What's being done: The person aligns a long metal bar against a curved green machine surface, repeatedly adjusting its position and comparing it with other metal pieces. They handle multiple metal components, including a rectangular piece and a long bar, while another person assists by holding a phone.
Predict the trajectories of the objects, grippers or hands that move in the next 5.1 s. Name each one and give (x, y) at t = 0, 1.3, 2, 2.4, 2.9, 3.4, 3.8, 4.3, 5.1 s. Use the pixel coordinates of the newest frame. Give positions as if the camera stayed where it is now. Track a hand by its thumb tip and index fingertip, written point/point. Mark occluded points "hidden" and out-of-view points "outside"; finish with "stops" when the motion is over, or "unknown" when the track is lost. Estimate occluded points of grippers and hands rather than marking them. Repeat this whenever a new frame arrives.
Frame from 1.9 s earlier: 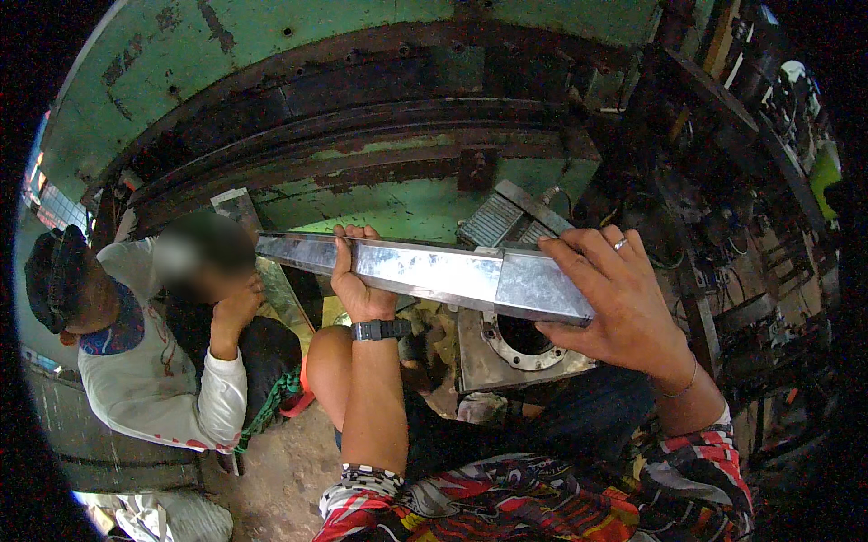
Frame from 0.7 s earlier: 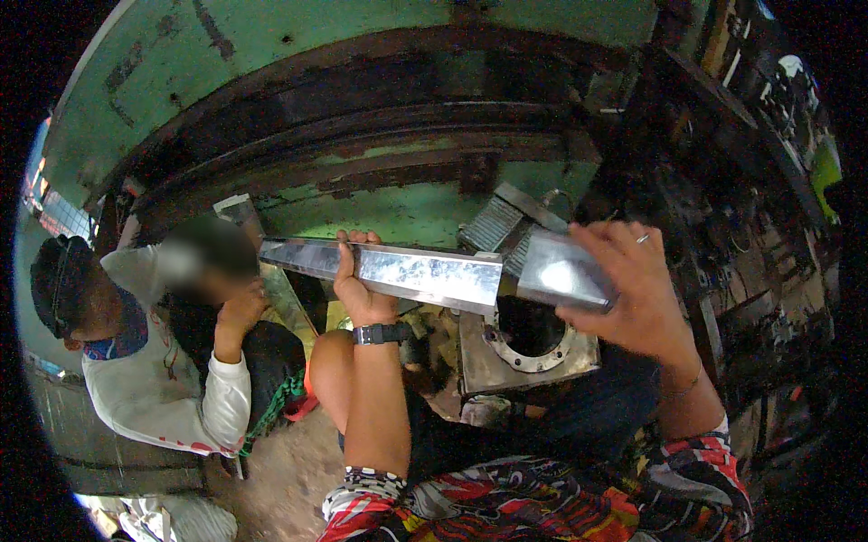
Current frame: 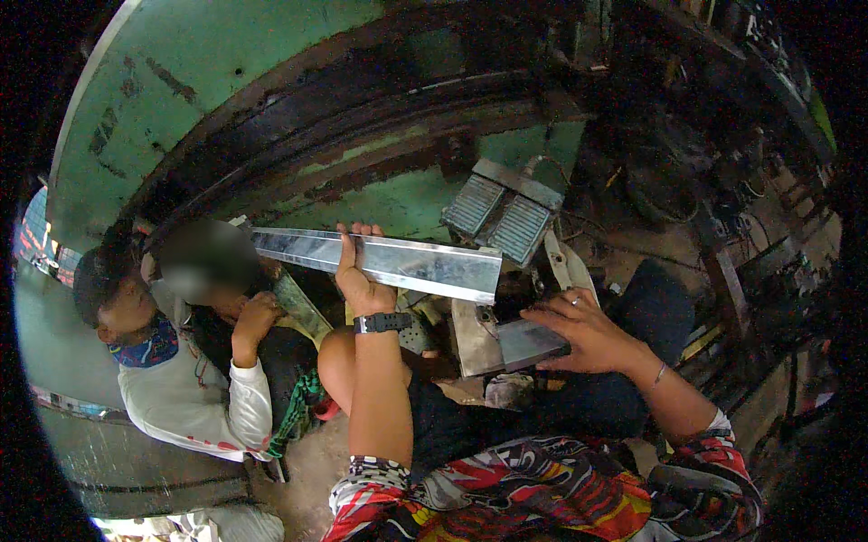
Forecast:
long bent metal channel: (387, 262) (734, 160) (629, 226) (618, 226) (668, 225) stops
short rectangular metal piece: (532, 341) (570, 367) stops
left hand: (347, 237)/(344, 226) (505, 131)/(472, 83) (353, 243)/(342, 222) (379, 260)/(373, 239) (418, 230)/(413, 218) (401, 221)/(393, 207) (362, 222)/(345, 205) (385, 232)/(371, 214) (437, 237)/(424, 221)
right hand: (545, 370)/(528, 314) (652, 119)/(689, 81) (597, 262)/(626, 234) (588, 251)/(618, 230) (663, 207)/(677, 185) (656, 206)/(661, 171) (647, 203)/(654, 174) (683, 208)/(686, 195) (635, 226)/(640, 218)

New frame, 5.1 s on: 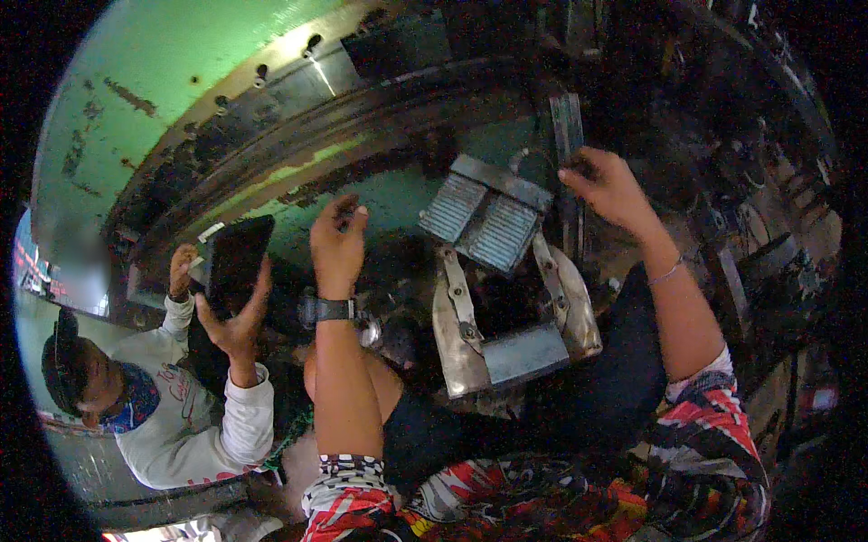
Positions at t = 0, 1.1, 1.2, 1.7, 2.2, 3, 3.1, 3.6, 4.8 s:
long bent metal channel: (570, 169) (570, 169) (570, 169) (570, 169) (538, 162) (480, 80) (447, 90) (330, 132) (343, 28)
left hand: (363, 210)/(352, 198) (423, 213)/(417, 207) (414, 215)/(411, 213) (388, 225)/(380, 218) (341, 216)/(333, 207) (374, 181)/(357, 166) (423, 156)/(405, 138) (387, 132)/(397, 122) (285, 62)/(290, 62)

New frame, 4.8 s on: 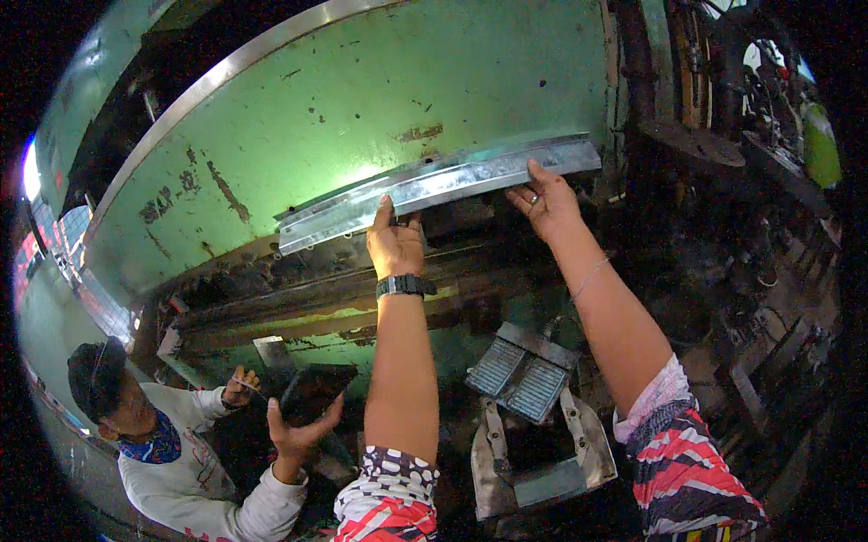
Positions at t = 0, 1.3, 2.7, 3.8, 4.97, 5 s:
long bent metal channel: (448, 184) (423, 184) (421, 181) (432, 181) (460, 184) (463, 186)
left hand: (381, 196)/(385, 195) (393, 167)/(391, 183) (409, 322)/(412, 322) (424, 322)/(428, 318) (396, 325)/(399, 324) (389, 328)/(393, 325)
right hand: (531, 161)/(528, 164) (464, 159)/(451, 141) (467, 158)/(463, 142) (474, 156)/(464, 136) (497, 167)/(499, 153) (507, 167)/(513, 153)

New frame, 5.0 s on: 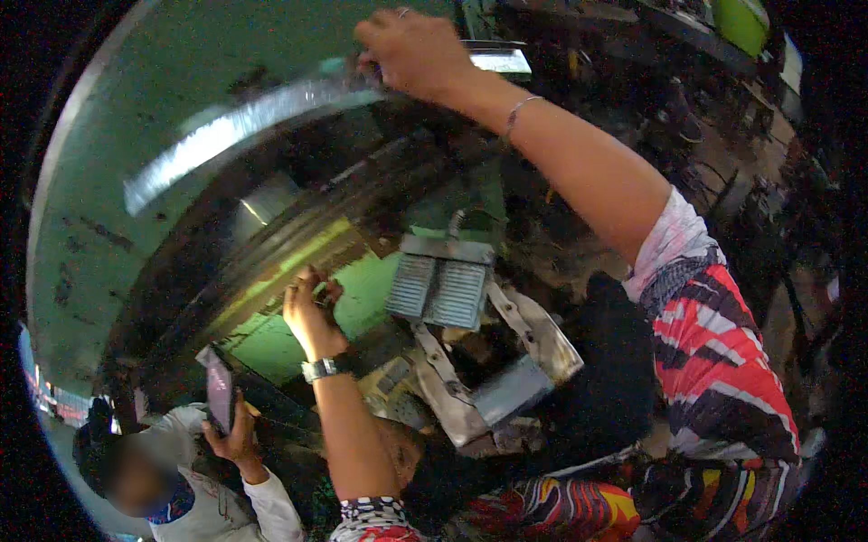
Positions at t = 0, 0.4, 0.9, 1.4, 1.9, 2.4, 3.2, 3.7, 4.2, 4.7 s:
long bent metal channel: (325, 95) (516, 128) (550, 181) (519, 206) (460, 151) stops
flat shiny metal strip: (228, 365) (228, 365) (228, 365) (228, 365) (228, 365) (228, 365) (228, 365) (264, 313) (234, 281) (205, 279)
left hand: (305, 276)/(309, 272) (291, 276)/(293, 273) (301, 277)/(301, 272) (314, 275)/(313, 272) (310, 276)/(309, 273) (313, 302)/(314, 296) (256, 314)/(243, 315) (263, 303)/(266, 297) (235, 272)/(242, 259) (212, 261)/(212, 262)
right hand: (368, 57)/(370, 42) (532, 138)/(537, 129) (549, 236)/(552, 228) (539, 259)/(537, 254) (542, 248)/(550, 244) (504, 231)/(501, 227) (514, 218)/(506, 209) (507, 210)/(501, 206) (521, 156)/(518, 156) (469, 160)/(465, 164)

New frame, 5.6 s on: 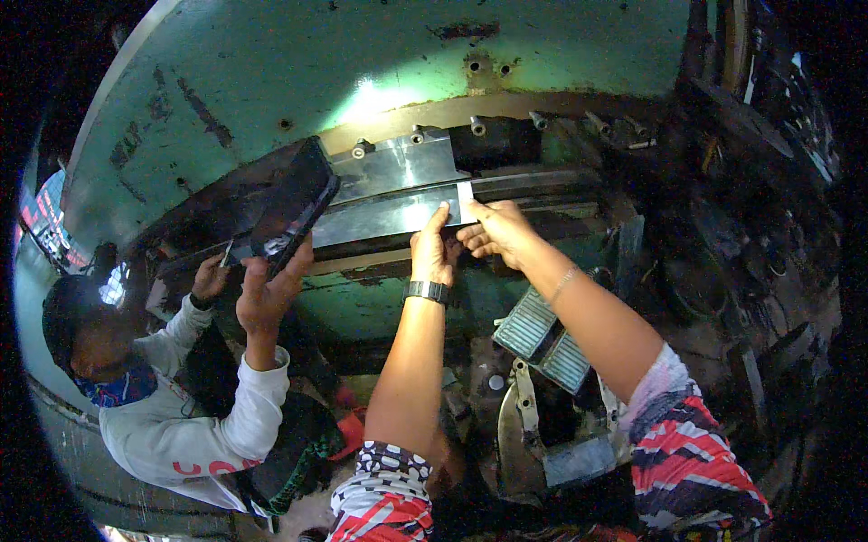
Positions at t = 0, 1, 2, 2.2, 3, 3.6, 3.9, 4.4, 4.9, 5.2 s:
flat shiny metal strip: (359, 222) (386, 215) (400, 208) (403, 207) stops
ribbed double pedal switch: (545, 339) (558, 332) stops
left hand: (443, 207)/(447, 211) (455, 200)/(454, 201) (471, 197)/(470, 198) (473, 197)/(474, 199) (469, 197)/(467, 197) (475, 192)/(475, 192) stops
right hand: (467, 202)/(463, 219) (568, 401)/(582, 373) (586, 354)/(609, 324) (578, 369)/(587, 357) stops

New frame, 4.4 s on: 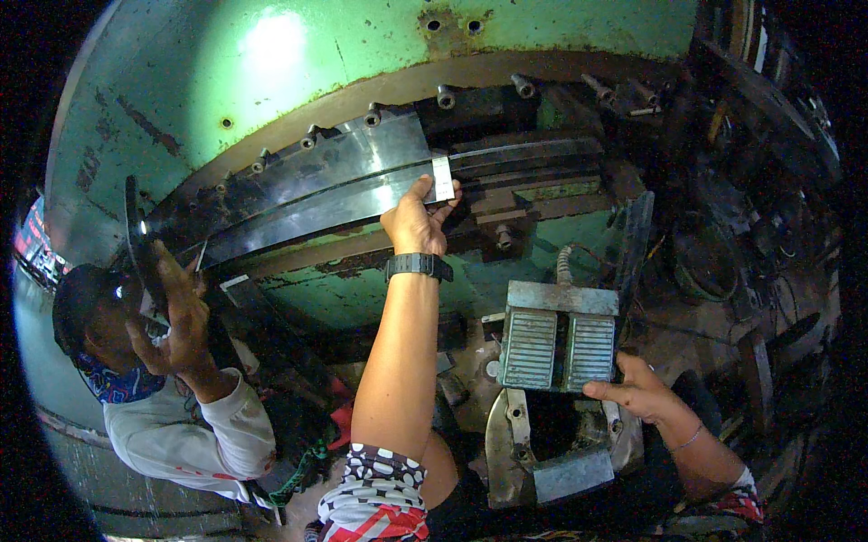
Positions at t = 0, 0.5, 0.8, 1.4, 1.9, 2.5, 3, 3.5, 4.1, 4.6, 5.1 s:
flat shiny metal strip: (328, 209) (327, 212) (325, 212) (324, 214) (323, 215) (321, 217) (321, 219) (320, 221) (321, 224) (310, 223) (310, 223)
left hand: (430, 177)/(426, 176) (429, 178)/(424, 177) (428, 178)/(424, 177) (427, 178)/(424, 177) (425, 181)/(421, 178) (424, 182)/(420, 180) (424, 185)/(419, 181) (424, 186)/(421, 183) (425, 181)/(428, 182) (485, 288)/(492, 281) (490, 310)/(492, 301)
right hand: (586, 391)/(588, 366) (588, 392)/(589, 365) (587, 391)/(590, 363) (588, 391)/(590, 365) (589, 391)/(588, 366) (590, 392)/(590, 367) (589, 393)/(587, 368) (590, 393)/(590, 367) (590, 395)/(592, 369) (599, 381)/(603, 357) (595, 384)/(602, 361)

